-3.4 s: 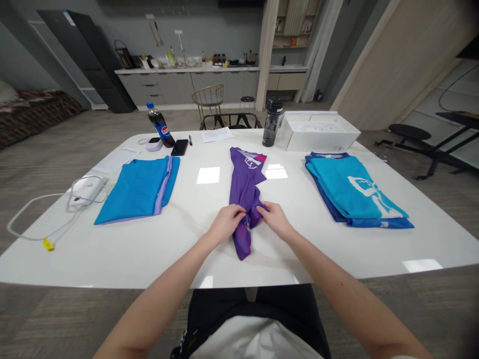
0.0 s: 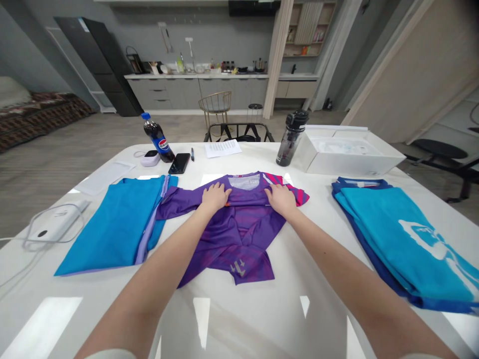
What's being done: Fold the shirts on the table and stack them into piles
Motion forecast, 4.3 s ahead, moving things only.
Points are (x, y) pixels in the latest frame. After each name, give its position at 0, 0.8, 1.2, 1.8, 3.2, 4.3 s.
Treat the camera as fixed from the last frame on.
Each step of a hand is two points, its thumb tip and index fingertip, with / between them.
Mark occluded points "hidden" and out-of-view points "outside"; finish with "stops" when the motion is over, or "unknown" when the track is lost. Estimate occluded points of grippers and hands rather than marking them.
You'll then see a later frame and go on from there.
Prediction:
purple T-shirt with pink-striped sleeve: (237, 222) (238, 217) (240, 220) (239, 209) (256, 276) (254, 257)
left hand: (231, 188)/(225, 187) (226, 180)/(221, 174) (228, 173)/(223, 167) (240, 216)/(242, 213) outside (209, 203)/(212, 195)
right hand: (266, 189)/(269, 187) (273, 177)/(277, 175) (268, 172)/(276, 168) (253, 219)/(253, 221) (326, 348)/(329, 340) (311, 197)/(313, 198)

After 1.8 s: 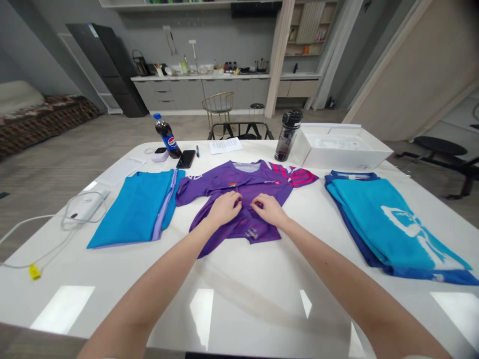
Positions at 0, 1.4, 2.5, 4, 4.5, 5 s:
purple T-shirt with pink-striped sleeve: (239, 197) (253, 247) (253, 239) (259, 226) (260, 232) (247, 227)
left hand: (240, 203)/(242, 201) (224, 337)/(215, 334) (214, 192)/(216, 186) (296, 184)/(292, 175) (276, 182)/(278, 175) (323, 195)/(323, 194)
right hand: (252, 206)/(252, 208) (310, 305)/(313, 301) (304, 188)/(306, 189) (330, 173)/(334, 169) (322, 175)/(334, 174) (327, 178)/(335, 176)

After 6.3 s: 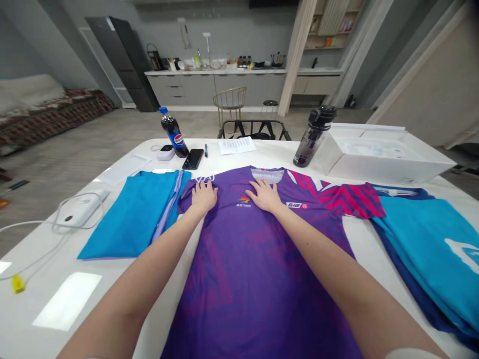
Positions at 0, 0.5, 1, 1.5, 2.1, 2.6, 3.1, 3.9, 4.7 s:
purple T-shirt with pink-striped sleeve: (262, 249) (259, 244) (263, 240) (262, 239) (266, 243) (266, 236) (264, 228) (251, 235) (246, 236)
left hand: (216, 188)/(209, 181) (236, 178)/(232, 170) (240, 164)/(239, 166) (252, 182)/(246, 173) (277, 185)/(275, 181) (317, 183)/(314, 182) (305, 169)/(306, 170) (258, 153)/(258, 165) (232, 171)/(232, 164)
right hand: (247, 190)/(249, 182) (271, 178)/(270, 174) (300, 169)/(299, 172) (283, 180)/(287, 174) (332, 180)/(331, 180) (351, 182)/(357, 182) (358, 177)/(358, 180) (263, 152)/(262, 154) (275, 163)/(278, 157)

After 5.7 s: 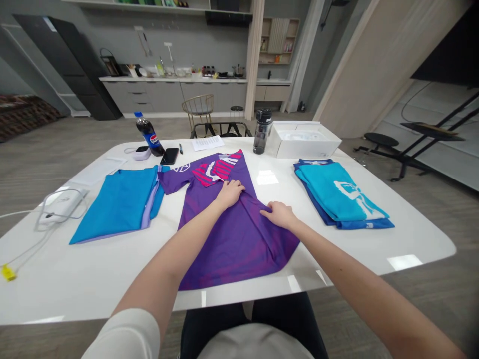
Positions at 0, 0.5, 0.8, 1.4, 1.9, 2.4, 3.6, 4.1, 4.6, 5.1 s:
purple T-shirt with pink-striped sleeve: (226, 214) (222, 217) (217, 216) (218, 216) (220, 217) (219, 215) (215, 200) (220, 191) (227, 202) (226, 195)
left hand: (241, 190)/(245, 190) (242, 198)/(249, 198) (226, 213)/(235, 210) (238, 278)/(250, 269) (239, 283)/(241, 281) (225, 261)/(231, 260) (167, 170)/(164, 173) (218, 135)/(221, 143) (210, 161)/(214, 159) (209, 151)/(210, 153)
right hand: (260, 210)/(268, 212) (262, 256)/(265, 249) (231, 277)/(234, 272) (266, 278)/(263, 271) (283, 275)/(278, 277) (252, 248)/(253, 251) (191, 161)/(191, 162) (210, 147)/(209, 146) (235, 165)/(239, 165) (235, 157)/(239, 159)

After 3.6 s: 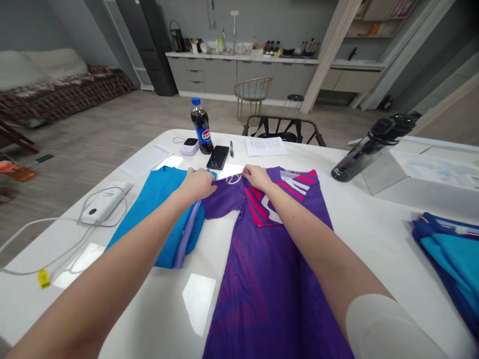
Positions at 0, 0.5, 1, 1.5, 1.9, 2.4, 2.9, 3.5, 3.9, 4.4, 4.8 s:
purple T-shirt with pink-striped sleeve: (268, 244) (287, 248) (282, 249) (288, 247) (288, 251) (296, 284) (298, 291) (300, 302) (323, 328) (317, 304) (322, 311)
left hand: (216, 186)/(211, 187) (315, 162)/(309, 171) (270, 180)/(273, 176) (275, 168)/(273, 170) (281, 187)/(282, 176) (269, 258)/(266, 250) (237, 307)/(239, 289) (233, 353)/(226, 331) outside outside outside
right hand: (244, 173)/(243, 174) (277, 163)/(275, 161) (305, 194)/(308, 195) (315, 189)/(319, 192) (322, 187)/(325, 183) (282, 247)/(274, 244) (266, 266)/(256, 255) (265, 262)/(256, 254) (301, 277)/(287, 267) (301, 336)/(293, 303) outside/(297, 318)

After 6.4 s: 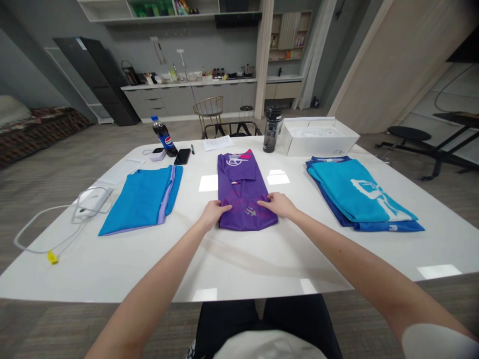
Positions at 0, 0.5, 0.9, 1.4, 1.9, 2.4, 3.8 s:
purple T-shirt with pink-striped sleeve: (244, 194) (242, 182) (242, 178) (240, 177) (242, 179) (241, 178) (455, 233)
left hand: (235, 207)/(230, 207) (226, 166)/(227, 165) (224, 158)/(223, 155) (230, 157)/(231, 153) (227, 158)/(222, 154) (225, 154)/(220, 153) (390, 183)/(377, 183)
right hand: (259, 203)/(268, 205) (259, 165)/(259, 169) (251, 152)/(251, 155) (242, 153)/(243, 149) (247, 153)/(253, 152) (249, 152)/(251, 154) outside

